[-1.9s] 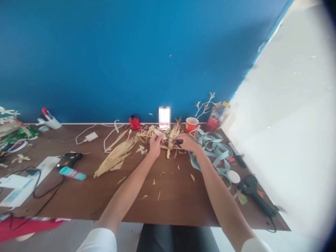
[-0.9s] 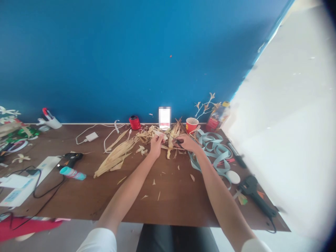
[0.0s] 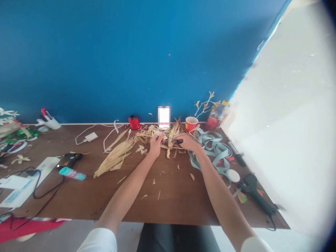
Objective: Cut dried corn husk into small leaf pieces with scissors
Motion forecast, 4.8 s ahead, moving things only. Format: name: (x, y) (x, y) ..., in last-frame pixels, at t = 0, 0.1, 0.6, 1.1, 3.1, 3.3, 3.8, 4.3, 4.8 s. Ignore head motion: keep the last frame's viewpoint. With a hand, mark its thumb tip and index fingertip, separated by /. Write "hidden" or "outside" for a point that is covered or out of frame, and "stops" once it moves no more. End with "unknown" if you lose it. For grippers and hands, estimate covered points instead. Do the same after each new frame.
black-handled scissors: (176, 141) (176, 141) (177, 140) (177, 141) (178, 139) (179, 137) stops
small pale corn husk piece: (160, 134) (160, 135) (161, 135) (162, 135) (164, 138) (166, 138) (170, 136) stops
left hand: (163, 134)/(164, 134) (163, 134)/(164, 134) (163, 134)/(165, 134) (164, 135)/(164, 137) (166, 137)/(166, 135) (168, 138)/(166, 137) (170, 138)/(169, 139) (168, 137)/(167, 137) (170, 138)/(169, 136)
right hand: (176, 145)/(172, 143) (176, 145)/(172, 143) (176, 144)/(172, 142) (176, 145)/(171, 141) (176, 143)/(173, 142) (175, 141)/(173, 136) (172, 142)/(170, 133) (175, 138)/(175, 127) (173, 139)/(172, 127)

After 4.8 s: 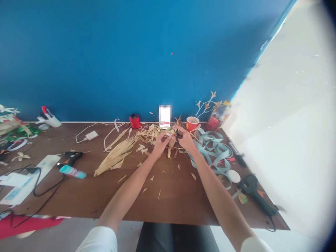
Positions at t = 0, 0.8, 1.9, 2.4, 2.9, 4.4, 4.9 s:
right hand: (174, 138)/(173, 127) (175, 137)/(173, 130) (172, 140)/(170, 130) (173, 139)/(171, 130) (175, 136)/(173, 128) (172, 140)/(170, 131) (173, 140)/(170, 133)

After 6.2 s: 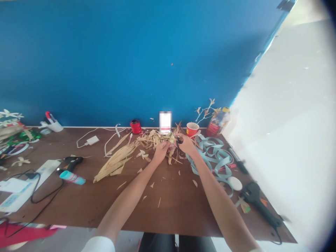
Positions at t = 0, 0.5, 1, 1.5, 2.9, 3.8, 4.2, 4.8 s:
black-handled scissors: (177, 139) (176, 139) (176, 139) (177, 140) (169, 143) (170, 144) stops
small pale corn husk piece: (170, 143) (170, 144) (170, 145) (168, 143) (156, 138) stops
left hand: (170, 143)/(172, 146) (170, 143)/(172, 144) (170, 143)/(171, 145) (168, 142)/(168, 145) (159, 138)/(160, 141) (162, 138)/(163, 142) stops
right hand: (176, 144)/(174, 136) (175, 142)/(173, 135) (174, 143)/(172, 135) (173, 143)/(172, 135) (174, 149)/(171, 143) stops

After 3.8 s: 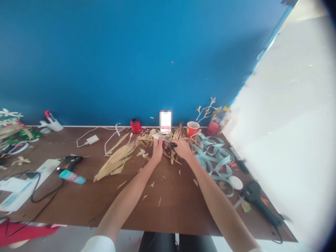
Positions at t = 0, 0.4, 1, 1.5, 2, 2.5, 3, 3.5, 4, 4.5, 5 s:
black-handled scissors: (170, 143) (171, 143) (172, 144) (172, 144) (173, 143) (172, 144) (173, 143) (173, 144) (174, 143) (177, 139) (177, 139)
small pale corn husk piece: (157, 137) (158, 136) (158, 137) (160, 137) (160, 136) (161, 136) (162, 137) (163, 138) (164, 138) (169, 142) (168, 141)
left hand: (162, 137)/(163, 141) (164, 138)/(165, 144) (162, 138)/(164, 142) (164, 138)/(165, 143) (163, 138)/(164, 143) (164, 138)/(165, 145) (163, 137)/(165, 148) (165, 138)/(166, 148) (165, 139)/(166, 148) (171, 145)/(170, 147) (167, 140)/(167, 144)
right hand: (175, 147)/(171, 145) (175, 147)/(170, 143) (175, 147)/(171, 143) (176, 147)/(170, 144) (175, 147)/(171, 143) (175, 147)/(170, 144) (174, 146)/(170, 142) (173, 147)/(170, 142) (174, 145)/(170, 142) (172, 142)/(172, 134) unknown

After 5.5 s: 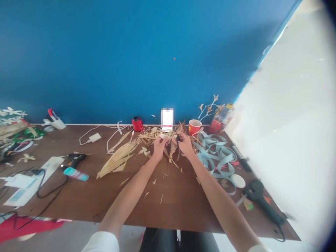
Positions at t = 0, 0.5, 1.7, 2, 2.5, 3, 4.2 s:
black-handled scissors: (178, 138) (173, 141) (171, 140) stops
right hand: (173, 140)/(174, 135) (172, 144)/(171, 139) (171, 144)/(169, 139) stops

